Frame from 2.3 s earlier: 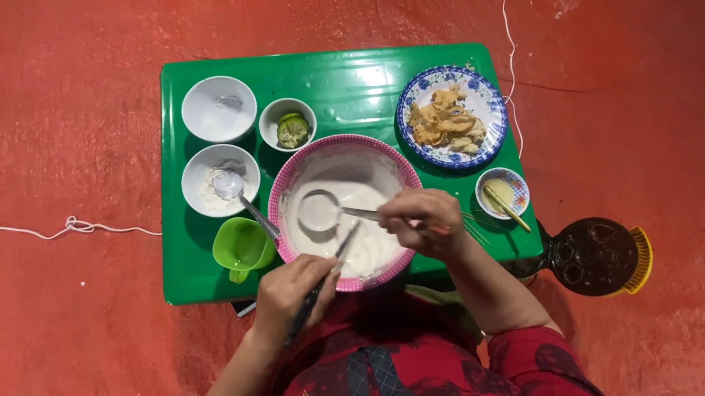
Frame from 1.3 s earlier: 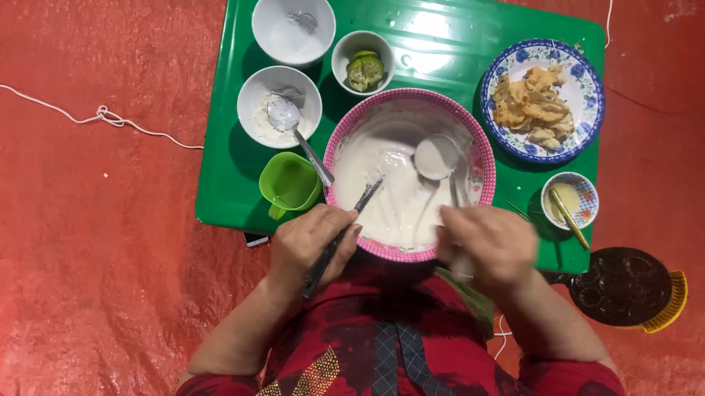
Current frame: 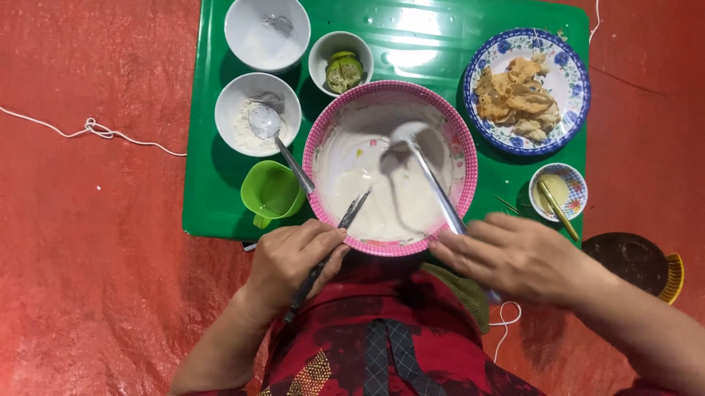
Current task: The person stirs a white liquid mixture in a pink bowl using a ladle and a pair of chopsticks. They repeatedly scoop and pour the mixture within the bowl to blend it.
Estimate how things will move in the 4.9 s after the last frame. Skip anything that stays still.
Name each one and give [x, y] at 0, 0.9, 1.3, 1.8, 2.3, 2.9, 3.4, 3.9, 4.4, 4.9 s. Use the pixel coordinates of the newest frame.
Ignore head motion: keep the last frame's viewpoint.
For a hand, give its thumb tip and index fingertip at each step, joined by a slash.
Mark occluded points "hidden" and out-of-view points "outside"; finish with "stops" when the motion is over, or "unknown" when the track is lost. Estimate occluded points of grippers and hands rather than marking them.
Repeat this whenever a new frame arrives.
metal ladle: [443, 200] [417, 188] [433, 241] [442, 174] [480, 219] [459, 221] [499, 236] [513, 237] [455, 197] [459, 183]
pair of black chopsticks: [327, 255] [286, 250] [259, 254] [308, 212] [303, 236] [292, 230] [287, 231] [293, 237] [316, 217] [325, 210]
left hand: [346, 244]/[342, 237] [310, 240]/[315, 244] [287, 244]/[294, 244] [327, 199]/[322, 190] [325, 221]/[321, 221] [316, 217]/[312, 216] [307, 219]/[309, 217] [310, 224]/[315, 223] [334, 205]/[331, 204] [340, 198]/[339, 192]
right hand: [466, 254]/[433, 245] [416, 245]/[405, 232] [480, 293]/[436, 280] [468, 228]/[449, 209] [501, 266]/[479, 223] [509, 219]/[482, 198] [599, 365]/[571, 337] [599, 357]/[574, 317] [477, 225]/[475, 189] [492, 198]/[484, 173]

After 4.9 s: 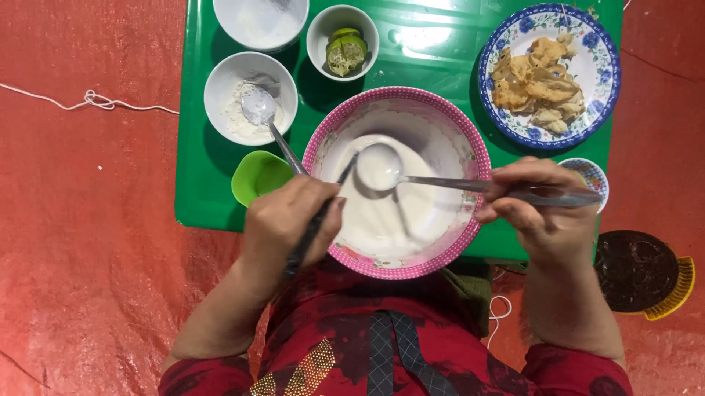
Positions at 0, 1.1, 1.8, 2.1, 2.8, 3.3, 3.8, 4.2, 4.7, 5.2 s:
metal ladle: [468, 185] [502, 239] [475, 229] [463, 197] [472, 202] [448, 213] [481, 250] [439, 189] [484, 199] [486, 197]
pair of black chopsticks: [322, 213] [325, 230] [322, 251] [322, 216] [328, 217] [311, 210] [329, 238] [313, 219] [349, 241] [336, 229]
left hand: [338, 200]/[337, 194] [353, 216]/[347, 225] [352, 248]/[353, 248] [347, 202]/[344, 199] [351, 206]/[335, 209] [332, 192]/[325, 197] [355, 224]/[345, 228] [338, 207]/[337, 206] [378, 231]/[369, 227] [357, 217]/[352, 215]
right hand: [504, 203]/[497, 175] [550, 258]/[540, 227] [511, 245]/[497, 231] [500, 217]/[492, 204] [519, 216]/[515, 199] [488, 233]/[484, 216] [520, 272]/[510, 249] [456, 212]/[460, 204] [511, 217]/[509, 210] [524, 205]/[521, 194]

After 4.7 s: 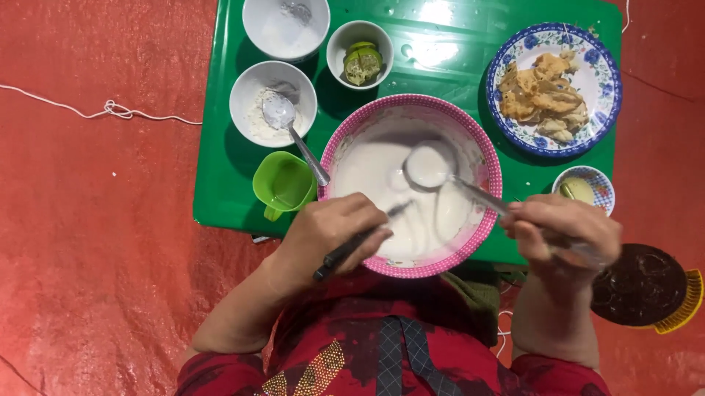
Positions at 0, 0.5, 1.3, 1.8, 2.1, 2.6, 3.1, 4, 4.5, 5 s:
metal ladle: [490, 201] [491, 200] [465, 212] [475, 218] [476, 216] [480, 215] [478, 215] [483, 223] [422, 216] [432, 181]
pair of black chopsticks: [361, 239] [349, 227] [339, 234] [339, 236] [339, 237] [340, 236] [338, 236] [326, 255] [333, 262] [346, 240]
left hand: [389, 229]/[380, 227] [370, 215]/[364, 215] [361, 225]/[361, 224] [358, 227]/[354, 227] [359, 226]/[355, 227] [359, 227]/[355, 227] [356, 226]/[353, 227] [354, 245]/[347, 246] [360, 252]/[354, 253] [367, 233]/[367, 228]
right hand: [516, 218]/[514, 212] [529, 207]/[525, 198] [483, 241]/[485, 231] [514, 236]/[509, 224] [517, 234]/[510, 224] [524, 230]/[516, 220] [522, 230]/[512, 221] [529, 214]/[521, 203] [453, 214]/[445, 202] [452, 194]/[448, 195]

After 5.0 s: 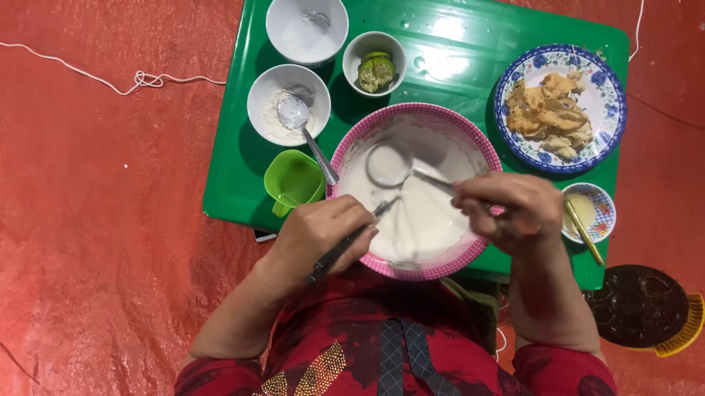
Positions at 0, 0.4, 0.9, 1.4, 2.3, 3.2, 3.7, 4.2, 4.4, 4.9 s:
metal ladle: [441, 185] [506, 234] [435, 209] [502, 238] [493, 196] [510, 226] [598, 227] [572, 236] [533, 249] [481, 201]
pair of black chopsticks: [354, 236] [338, 219] [327, 211] [343, 223] [328, 240] [322, 228] [317, 229] [323, 228] [318, 227] [313, 226]
left hand: [375, 231]/[374, 227] [359, 210]/[358, 206] [348, 202]/[347, 194] [359, 210]/[355, 210] [352, 231]/[350, 229] [342, 216]/[340, 213] [338, 220]/[336, 220] [341, 222]/[340, 215] [337, 218]/[339, 214] [330, 215]/[331, 209]
right hand: [460, 198]/[455, 199] [536, 240]/[526, 226] [463, 221]/[460, 211] [553, 228]/[543, 218] [539, 199]/[529, 188] [554, 320]/[554, 272] outside [605, 375]/[625, 381] [570, 270]/[565, 247] [513, 210]/[517, 196]

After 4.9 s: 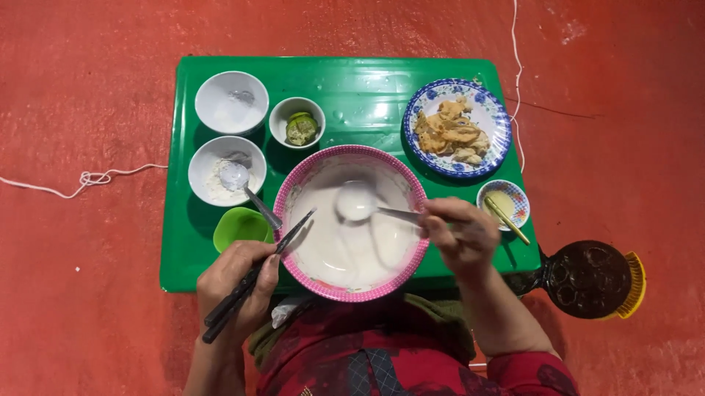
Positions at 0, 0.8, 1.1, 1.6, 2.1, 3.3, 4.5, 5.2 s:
metal ladle: [402, 216] [406, 252] [411, 217] [394, 210] [395, 218] [367, 227] [421, 233] [407, 229]
pair of black chopsticks: [260, 272] [284, 273] [267, 264] [288, 284] [289, 286] [308, 290] [288, 282] [280, 274]
left hand: [274, 258]/[275, 253] [300, 259]/[301, 262] [283, 247]/[285, 245] [305, 271]/[306, 272] [308, 276]/[309, 276] [327, 280]/[327, 277] [303, 270]/[303, 269] [294, 260]/[293, 261]
right hand: [428, 216]/[429, 205] [437, 251]/[435, 243] [436, 221]/[437, 217] [420, 205]/[416, 201] [416, 217]/[417, 210] [388, 225]/[389, 224] [458, 218]/[451, 207] [441, 221]/[436, 216]

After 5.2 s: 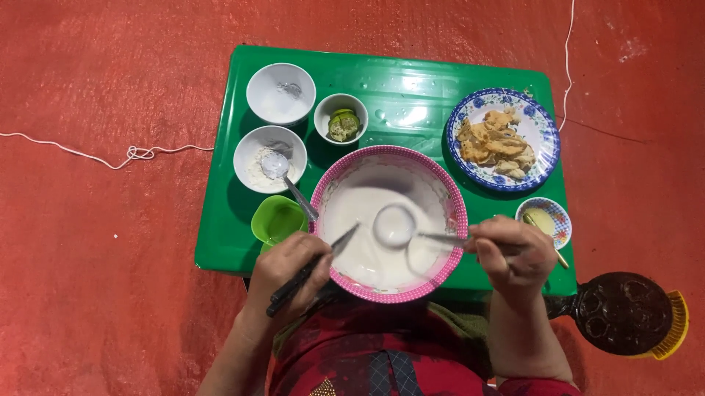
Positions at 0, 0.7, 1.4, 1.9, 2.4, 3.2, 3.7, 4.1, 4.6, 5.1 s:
metal ladle: [443, 239] [448, 223] [397, 231] [402, 231] [404, 243] [447, 242] [453, 266] [455, 250] [461, 242] [463, 243]
pair of black chopsticks: [313, 267] [308, 264] [351, 288] [355, 291] [348, 289] [312, 264] [319, 263] [308, 259] [311, 255] [311, 263]
left hand: [328, 256]/[327, 257] [323, 251]/[321, 254] [370, 280]/[370, 279] [377, 283]/[375, 282] [372, 281]/[368, 278] [329, 254]/[328, 247] [334, 255]/[334, 250] [324, 250]/[326, 247] [325, 244]/[322, 243] [325, 251]/[325, 250]
right hand: [480, 235]/[474, 229] [480, 215]/[478, 209] [427, 236]/[423, 230] [426, 237]/[424, 231] [433, 247]/[429, 245] [483, 239]/[479, 235] [484, 263]/[480, 257] [495, 248]/[490, 240] [489, 239]/[490, 229] [501, 231]/[495, 227]

